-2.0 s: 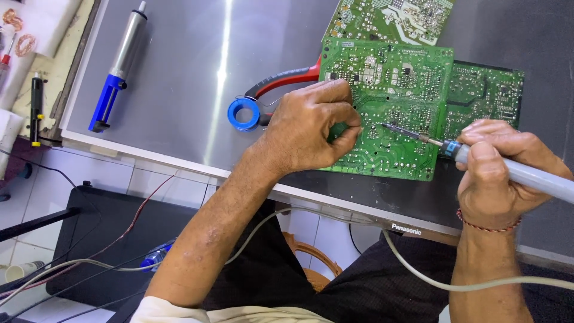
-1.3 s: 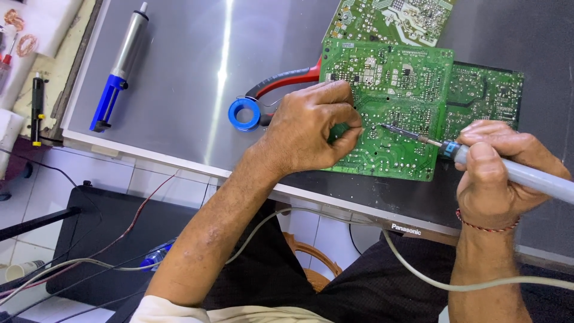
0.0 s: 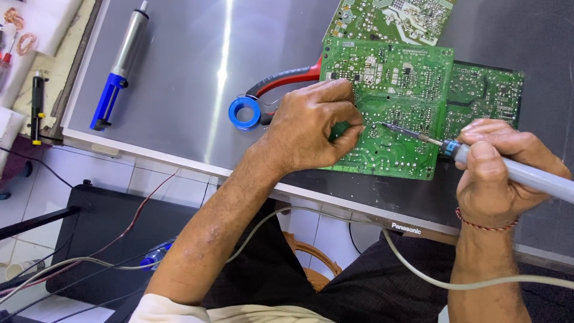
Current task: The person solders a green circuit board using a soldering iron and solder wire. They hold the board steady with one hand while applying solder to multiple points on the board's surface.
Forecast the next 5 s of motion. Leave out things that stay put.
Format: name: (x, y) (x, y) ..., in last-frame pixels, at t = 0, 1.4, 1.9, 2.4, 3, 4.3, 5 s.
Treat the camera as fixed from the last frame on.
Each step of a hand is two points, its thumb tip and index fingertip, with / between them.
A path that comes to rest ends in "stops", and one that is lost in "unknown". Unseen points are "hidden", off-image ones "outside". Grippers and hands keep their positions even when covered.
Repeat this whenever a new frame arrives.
left hand: (356, 124)/(357, 125) (355, 125)/(356, 125) (365, 128)/(364, 127) (370, 125)/(369, 128) (368, 125)/(367, 130) stops
right hand: (480, 144)/(478, 147) (487, 146)/(484, 150) (503, 148)/(498, 153) (492, 147)/(489, 150) (490, 146)/(486, 150) (496, 150)/(495, 154) (485, 147)/(483, 151)

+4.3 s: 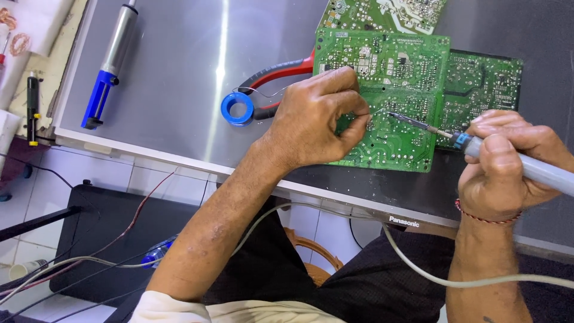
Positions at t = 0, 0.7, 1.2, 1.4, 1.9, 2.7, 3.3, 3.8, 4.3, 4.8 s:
grey soldering iron: (489, 153) (485, 151) (485, 151) (488, 152) (489, 151) (485, 151) (485, 152) (487, 151) (509, 145) (500, 154)
left hand: (362, 114)/(360, 117) (360, 113)/(361, 118) (361, 114)/(361, 117) (364, 109)/(359, 115) (364, 113)/(366, 116) (359, 113)/(361, 119) (360, 112)/(361, 119) (353, 104)/(353, 107) (355, 105)/(351, 106) (359, 111)/(365, 117)
right hand: (494, 139)/(493, 144) (482, 137)/(481, 141) (484, 136)/(482, 141) (492, 137)/(491, 142) (489, 136)/(487, 141) (482, 136)/(480, 142) (483, 139)/(482, 142) (488, 138)/(488, 142) (514, 137)/(508, 138) (495, 139)/(490, 140)

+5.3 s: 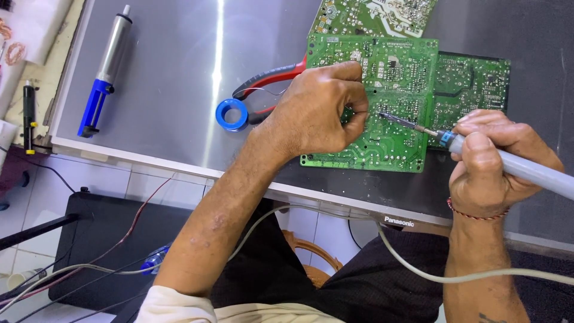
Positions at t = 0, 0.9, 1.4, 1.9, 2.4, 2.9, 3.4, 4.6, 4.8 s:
left hand: (353, 115)/(360, 121) (355, 113)/(359, 120) (353, 115)/(359, 122) (355, 114)/(360, 118) (355, 113)/(359, 119) (358, 111)/(361, 119) (357, 111)/(359, 123) (359, 110)/(363, 120) (358, 101)/(359, 108)

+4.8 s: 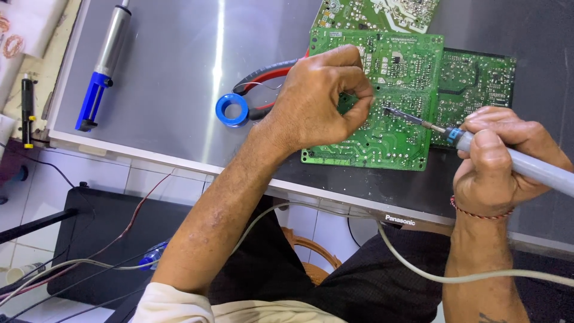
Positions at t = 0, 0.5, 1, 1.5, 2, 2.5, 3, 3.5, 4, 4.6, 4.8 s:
grey soldering iron: (484, 148) (484, 148) (498, 134) (499, 130) (490, 131) (481, 134) (485, 133) (500, 169) (514, 183) (506, 173) (506, 172)
left hand: (361, 97)/(362, 104) (361, 95)/(360, 100) (366, 73)/(352, 78) (366, 72)/(351, 76) (362, 79)/(361, 80) (364, 86)/(362, 88) (364, 81)/(363, 83) (368, 80)/(364, 79) (352, 129)/(350, 126) (409, 123)/(407, 118) (410, 122)/(404, 121)
right hand: (484, 135)/(481, 135) (484, 134)/(480, 136) (519, 136)/(510, 135) (523, 127)/(511, 134) (512, 127)/(500, 130) (499, 132)/(494, 131) (503, 128)/(498, 131) (521, 171)/(521, 176) (533, 188)/(522, 188) (521, 169)/(519, 170) (521, 170)/(517, 168)

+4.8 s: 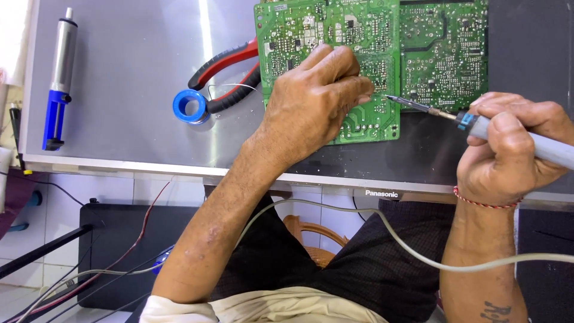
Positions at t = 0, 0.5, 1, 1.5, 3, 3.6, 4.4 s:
grey soldering iron: (484, 127) (480, 128) (481, 126) (480, 126) (501, 126) (478, 130) (475, 128)
left hand: (369, 90)/(365, 89) (368, 88)/(363, 92) (373, 90)/(362, 91) (373, 90)/(365, 90) (365, 79)/(359, 74) (356, 101)/(355, 100) (356, 102)/(352, 103)
right hand: (499, 122)/(495, 121) (494, 121)/(491, 121) (496, 121)/(493, 122) (496, 121)/(498, 123) (531, 126)/(510, 130) (494, 123)/(492, 127) (489, 123)/(488, 126)

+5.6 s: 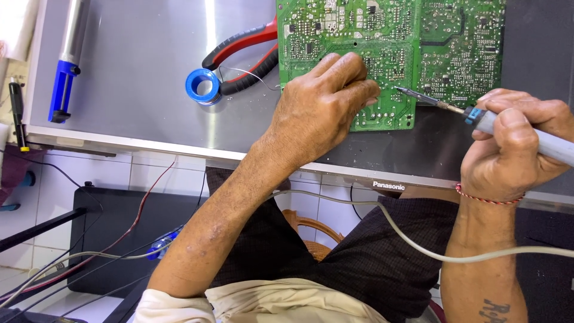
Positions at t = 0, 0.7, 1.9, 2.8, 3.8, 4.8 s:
grey soldering iron: (490, 122) (488, 124) (480, 130) (479, 129) (482, 125) (483, 130)
right hand: (506, 118)/(504, 120) (500, 120)/(499, 119) (484, 118)/(482, 120) (483, 118)/(482, 115) (495, 120)/(496, 120) (489, 119)/(487, 119)

